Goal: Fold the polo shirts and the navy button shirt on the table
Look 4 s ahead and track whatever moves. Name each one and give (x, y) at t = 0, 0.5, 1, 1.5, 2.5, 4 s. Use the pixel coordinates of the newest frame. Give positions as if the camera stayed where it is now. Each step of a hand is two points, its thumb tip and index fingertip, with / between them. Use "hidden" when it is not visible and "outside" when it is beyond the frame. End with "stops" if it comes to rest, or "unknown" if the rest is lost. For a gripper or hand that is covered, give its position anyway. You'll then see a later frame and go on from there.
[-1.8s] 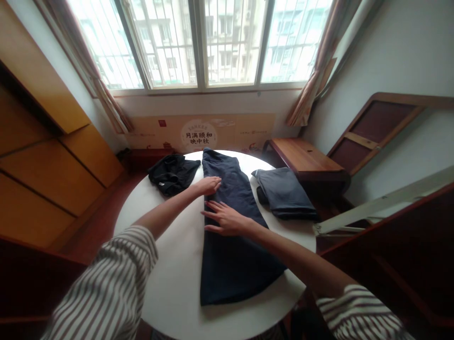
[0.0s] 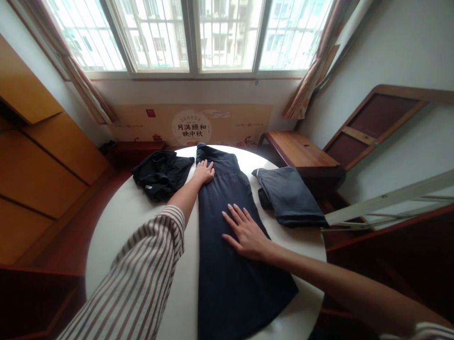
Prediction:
navy blue shirt: (228, 225) (228, 225) (228, 225) (228, 225) (228, 225) (235, 248)
left hand: (214, 169)/(212, 162) (215, 169)/(212, 163) (212, 167)/(213, 165) (224, 168)/(217, 163) (200, 285)/(216, 284) (204, 339)/(219, 334)
right hand: (224, 237)/(222, 213) (219, 213)/(218, 217) (196, 228)/(192, 208) outside/(179, 316) (277, 285)/(266, 265) outside/(271, 309)

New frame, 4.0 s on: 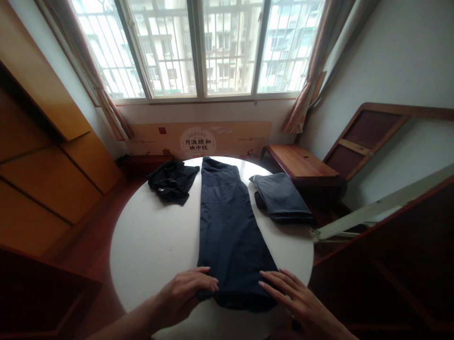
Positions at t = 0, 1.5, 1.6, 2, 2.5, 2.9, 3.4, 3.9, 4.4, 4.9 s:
navy blue shirt: (229, 229) (226, 206) stops
left hand: (204, 296)/(216, 294) (203, 170)/(202, 174) (204, 170)/(203, 173) (201, 172)/(199, 172) (220, 190)/(223, 185) (203, 208)/(201, 213) (207, 226)/(203, 242) (217, 237)/(217, 226) (204, 243)/(213, 231) (200, 238)/(209, 229)
right hand: (277, 326)/(260, 286) (235, 171)/(235, 172) (235, 171)/(236, 173) (230, 175)/(231, 171) (226, 219)/(226, 203) (231, 216)/(229, 206) (198, 194)/(201, 183) (197, 194)/(201, 183) (220, 181)/(222, 174) (228, 195)/(238, 186)

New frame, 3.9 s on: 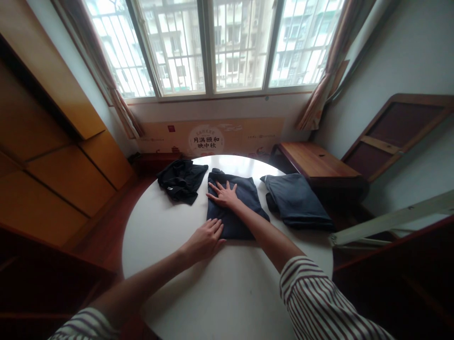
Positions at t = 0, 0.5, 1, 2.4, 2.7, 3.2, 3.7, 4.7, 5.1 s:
navy blue shirt: (234, 205) (234, 205) (234, 205) (224, 228) (222, 225) (222, 225) (222, 225) (222, 231) (221, 224)
left hand: (227, 239)/(227, 228) (214, 245)/(223, 233) (210, 239)/(218, 231) (206, 185)/(204, 181) (215, 203)/(214, 193) (230, 195)/(233, 187) (225, 189)/(228, 183) (205, 213)/(203, 200) (201, 222)/(201, 195)
right hand: (207, 194)/(210, 182) (230, 181)/(232, 174) (239, 196)/(249, 186) (234, 190)/(235, 184) (230, 238)/(226, 218) (199, 271)/(190, 245) (202, 277)/(197, 251) (240, 209)/(243, 206) (253, 200)/(259, 195)

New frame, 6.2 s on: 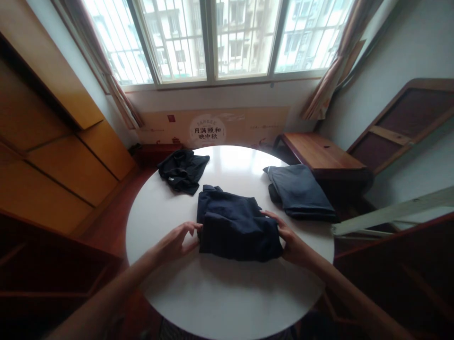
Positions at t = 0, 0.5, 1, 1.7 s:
navy blue shirt: (236, 227) (238, 229) (231, 209) (227, 212)
left hand: (197, 243)/(199, 238) (211, 237)/(202, 210) (207, 198)/(202, 195) (210, 197)/(215, 189)
right hand: (266, 245)/(257, 226) (275, 267)/(261, 229) (249, 195)/(246, 197) (236, 215)/(244, 198)

